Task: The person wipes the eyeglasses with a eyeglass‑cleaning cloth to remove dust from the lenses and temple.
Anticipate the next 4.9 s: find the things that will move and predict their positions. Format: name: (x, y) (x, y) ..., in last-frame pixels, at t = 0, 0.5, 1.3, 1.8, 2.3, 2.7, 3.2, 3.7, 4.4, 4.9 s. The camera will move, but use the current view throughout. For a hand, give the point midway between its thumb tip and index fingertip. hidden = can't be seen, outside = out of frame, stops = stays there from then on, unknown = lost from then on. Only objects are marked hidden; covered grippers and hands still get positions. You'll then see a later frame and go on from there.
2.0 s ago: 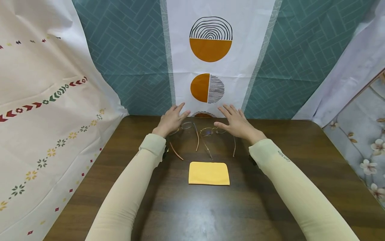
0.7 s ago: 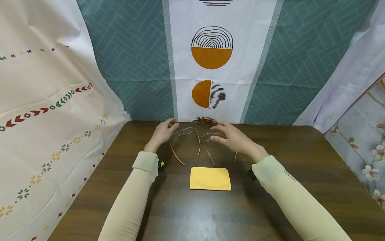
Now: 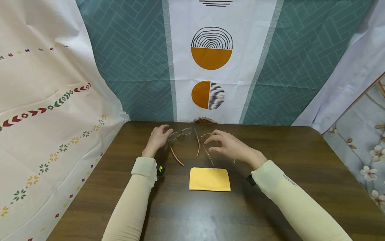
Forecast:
yellow cleaning cloth: (209, 179) (209, 179) (209, 179) (209, 179) (209, 179) (208, 179) (207, 177) (209, 176) (211, 172) (212, 170)
left hand: (168, 128) (166, 132) (167, 139) (167, 141) (167, 141) (167, 140) (168, 141) (169, 141) (169, 139) (168, 138)
right hand: (205, 148) (205, 161) (207, 179) (207, 183) (207, 183) (206, 183) (206, 177) (204, 172) (208, 165) (209, 163)

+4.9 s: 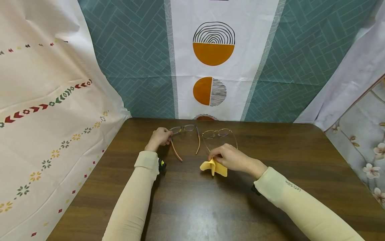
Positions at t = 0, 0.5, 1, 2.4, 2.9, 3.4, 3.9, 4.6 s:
gray eyeglasses with orange temples: (183, 129) (182, 129) (182, 129) (183, 129) (186, 130) (188, 131) (191, 132) (194, 134)
yellow cleaning cloth: (214, 167) (214, 167) (213, 161) (222, 149) (220, 148) (220, 144) (220, 142) (222, 136)
left hand: (169, 135) (169, 134) (169, 134) (169, 131) (173, 128) (178, 126) (183, 126) (189, 127)
right hand: (210, 161) (211, 160) (209, 161) (215, 142) (215, 145) (215, 140) (215, 138) (220, 131)

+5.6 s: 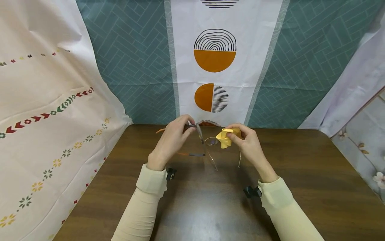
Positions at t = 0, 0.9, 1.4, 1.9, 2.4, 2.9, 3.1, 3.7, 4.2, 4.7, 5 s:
gray eyeglasses with orange temples: (201, 140) (207, 146) (211, 152) (211, 153) (213, 149) (214, 149) (214, 148) (214, 150) (215, 151) (212, 147) (211, 146)
yellow cleaning cloth: (226, 138) (224, 142) (222, 144) (221, 142) (216, 134) (218, 133) (217, 132) (216, 132) (217, 132) (216, 133) (215, 135)
left hand: (193, 128) (199, 129) (205, 132) (207, 132) (202, 127) (206, 128) (206, 128) (207, 130) (208, 130) (205, 128) (202, 126)
right hand: (225, 132) (223, 133) (220, 134) (217, 137) (211, 137) (215, 136) (214, 136) (213, 137) (212, 137) (211, 139) (210, 141)

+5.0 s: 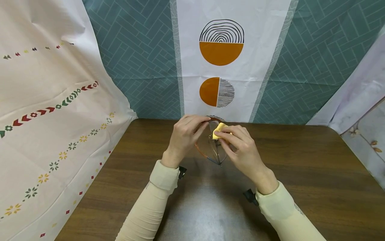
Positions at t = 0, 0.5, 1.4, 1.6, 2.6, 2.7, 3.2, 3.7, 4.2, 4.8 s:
gray eyeglasses with orange temples: (216, 142) (214, 141) (223, 150) (222, 150) (215, 142) (215, 142) (218, 148) (219, 152) (215, 149) (212, 145)
yellow cleaning cloth: (220, 131) (223, 135) (228, 127) (226, 127) (222, 133) (222, 135) (237, 129) (226, 128) (227, 129) (223, 139)
left hand: (207, 121) (205, 120) (217, 129) (215, 128) (206, 121) (206, 121) (212, 124) (216, 129) (208, 123) (206, 121)
right hand: (215, 138) (221, 139) (229, 129) (222, 133) (219, 143) (220, 144) (234, 125) (225, 132) (222, 136) (218, 144)

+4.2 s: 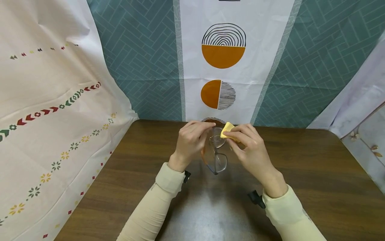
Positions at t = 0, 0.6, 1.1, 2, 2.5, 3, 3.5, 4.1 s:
gray eyeglasses with orange temples: (217, 151) (214, 147) (217, 152) (219, 148) (214, 141) (213, 138) (213, 137) (210, 134)
yellow cleaning cloth: (228, 131) (224, 141) (237, 131) (221, 133) (221, 139) (234, 137) (221, 137) (223, 139)
left hand: (209, 125) (207, 123) (213, 126) (211, 125) (204, 120) (202, 115) (201, 116) (197, 115)
right hand: (224, 138) (220, 146) (236, 128) (218, 143) (220, 149) (230, 136) (219, 140) (219, 145)

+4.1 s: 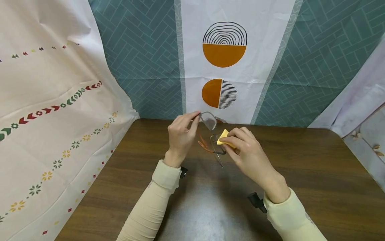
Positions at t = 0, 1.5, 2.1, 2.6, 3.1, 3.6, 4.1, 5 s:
gray eyeglasses with orange temples: (211, 133) (214, 135) (208, 131) (205, 129) (211, 133) (213, 136) (210, 133) (206, 127)
yellow cleaning cloth: (224, 138) (222, 136) (222, 138) (222, 141) (235, 136) (222, 136) (226, 136) (226, 140)
left hand: (198, 114) (203, 115) (193, 111) (190, 110) (198, 113) (201, 116) (196, 113) (189, 109)
right hand: (220, 144) (220, 141) (218, 147) (219, 150) (233, 134) (220, 140) (225, 140) (225, 145)

